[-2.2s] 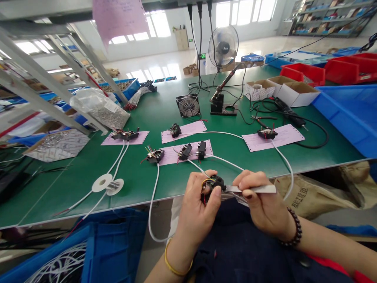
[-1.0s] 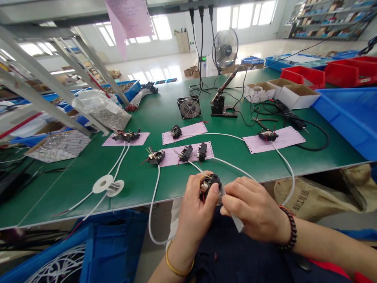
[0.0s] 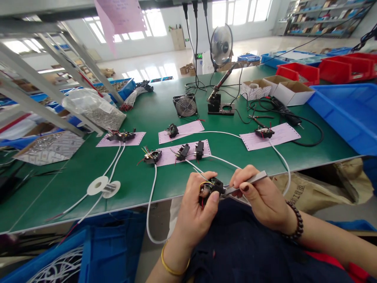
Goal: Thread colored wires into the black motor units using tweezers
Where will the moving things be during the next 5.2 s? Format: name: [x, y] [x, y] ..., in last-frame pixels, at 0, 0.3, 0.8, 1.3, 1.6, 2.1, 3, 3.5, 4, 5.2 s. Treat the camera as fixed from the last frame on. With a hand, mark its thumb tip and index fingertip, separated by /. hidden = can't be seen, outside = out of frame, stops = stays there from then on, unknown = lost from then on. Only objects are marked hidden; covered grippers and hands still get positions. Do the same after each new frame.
small flat metal wrench: [245, 183] [239, 176] [245, 180] [243, 179] [238, 175] [235, 175] [243, 178] [244, 177] [243, 176] [266, 163]
black motor unit with white cable: [212, 189] [213, 190] [213, 189] [213, 191] [215, 191] [213, 191] [214, 191] [215, 192] [214, 191] [165, 162]
left hand: [216, 191]/[216, 179] [216, 194]/[219, 180] [214, 193]/[216, 178] [218, 195]/[220, 181] [217, 198]/[220, 182] [216, 195]/[220, 181] [218, 195]/[220, 184] [218, 195]/[220, 182] [216, 194]/[219, 182] [174, 170]/[169, 158]
right hand: [242, 185]/[235, 190] [239, 168]/[234, 181] [243, 180]/[236, 188] [245, 175]/[237, 186] [240, 164]/[235, 179] [236, 163]/[233, 178] [242, 172]/[237, 186] [243, 171]/[237, 185] [241, 170]/[235, 184] [268, 157]/[261, 167]

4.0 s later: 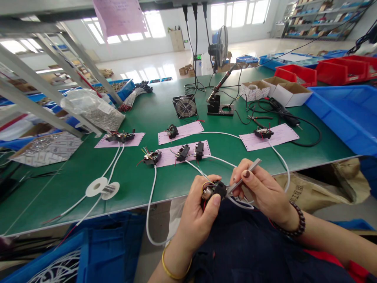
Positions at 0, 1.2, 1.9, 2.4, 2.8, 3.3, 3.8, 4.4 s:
small flat metal wrench: [243, 176] [267, 163] [263, 167] [244, 172] [241, 186] [231, 195] [230, 198] [238, 176]
black motor unit with white cable: [214, 191] [165, 163] [167, 155] stops
black motor unit with white cable: [152, 158] hidden [150, 161] [173, 189] [208, 189] [205, 186] [205, 186] [208, 189]
left hand: [217, 194]/[219, 182] [174, 170]/[169, 158] [152, 151]/[149, 146] [174, 190]/[180, 176] [209, 192]/[212, 179] [211, 187]/[208, 179] [211, 187]/[207, 177] [209, 193]/[211, 179]
right hand: [242, 170]/[236, 184] [268, 157]/[261, 167] [262, 164]/[256, 171] [242, 168]/[235, 177] [238, 188]/[231, 190] [227, 198]/[223, 199] [224, 200]/[220, 202] [238, 169]/[232, 179]

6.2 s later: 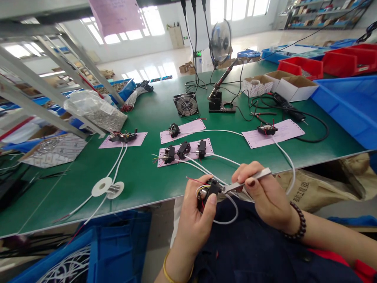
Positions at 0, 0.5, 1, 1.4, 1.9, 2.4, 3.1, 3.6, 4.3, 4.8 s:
small flat metal wrench: [247, 180] [233, 177] [242, 185] [238, 179] [238, 178] [242, 186] [241, 181] stops
right hand: [246, 178]/[238, 184] [234, 164]/[231, 179] [241, 183]/[234, 190] [236, 176]/[231, 182] [240, 169]/[235, 178] [240, 188]/[237, 189] [240, 176]/[237, 185] [237, 179]/[235, 185] [239, 175]/[237, 183] [240, 178]/[237, 187]

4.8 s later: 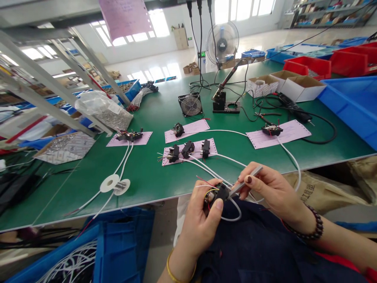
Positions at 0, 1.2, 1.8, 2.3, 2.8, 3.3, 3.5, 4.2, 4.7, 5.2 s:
small flat metal wrench: [245, 181] [235, 177] [268, 166] [283, 159] [299, 152] [256, 183] [251, 191] [255, 163] [251, 194] [249, 171]
black motor unit with white cable: [217, 195] [207, 192] [157, 164] [158, 160] stops
black motor unit with white cable: [178, 130] [178, 130] [178, 130] [178, 130] [174, 115] [220, 184] [218, 184] [220, 185] [220, 184] [225, 189]
left hand: [219, 198]/[222, 192] [209, 195]/[208, 181] [158, 168]/[157, 156] [181, 131]/[178, 122] [173, 118]/[184, 111] [219, 187]/[222, 174] [220, 185]/[221, 177] [220, 188]/[220, 176] [223, 187]/[221, 176] [226, 192]/[228, 178]
right hand: [245, 177]/[242, 186] [237, 170]/[235, 175] [268, 162]/[264, 164] unknown

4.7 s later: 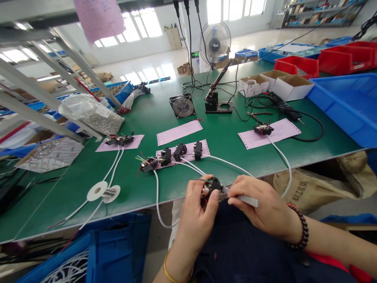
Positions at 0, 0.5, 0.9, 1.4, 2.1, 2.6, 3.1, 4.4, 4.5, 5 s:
small flat metal wrench: [240, 197] [239, 173] [241, 180] [239, 202] [246, 199] [239, 204] [241, 202] [240, 182] [247, 180] [247, 187]
black motor unit with white cable: [211, 188] [215, 193] [215, 192] [214, 191] [213, 191] [213, 190] [213, 190] [218, 198] [214, 197] [218, 198]
left hand: [215, 191]/[213, 179] [217, 196]/[219, 181] [217, 195]/[218, 181] [216, 193]/[216, 182] [216, 193]/[216, 182] [216, 193]/[214, 182] [216, 193]/[214, 183] [217, 204]/[221, 184] [213, 200]/[217, 182] [219, 203]/[222, 186]
right hand: [231, 203]/[230, 204] [236, 160]/[234, 176] [232, 176]/[231, 187] [232, 203]/[231, 204] [238, 205]/[234, 204] [232, 209]/[229, 208] [233, 209]/[228, 208] [241, 167]/[236, 184] [248, 169]/[241, 184] [244, 183]/[237, 195]

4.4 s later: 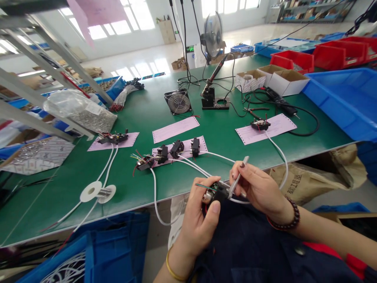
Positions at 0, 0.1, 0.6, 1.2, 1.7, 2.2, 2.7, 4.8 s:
small flat metal wrench: [239, 178] [246, 175] [245, 182] [250, 181] [242, 179] [242, 178] [243, 179] hidden
black motor unit with white cable: [216, 194] [213, 194] [216, 194] [212, 191] [214, 193] [215, 193] [215, 193] [170, 127]
left hand: [215, 200]/[219, 180] [212, 197]/[216, 179] [217, 199]/[220, 182] [212, 195]/[214, 179] [217, 198]/[219, 183] [218, 198]/[220, 185] [217, 198]/[220, 184] [162, 126]/[160, 121]
right hand: [239, 163]/[234, 180] [246, 165]/[239, 180] [243, 178]/[236, 191] [248, 180]/[239, 189] [241, 174]/[234, 189] [244, 171]/[236, 187] [243, 171]/[235, 187] unknown

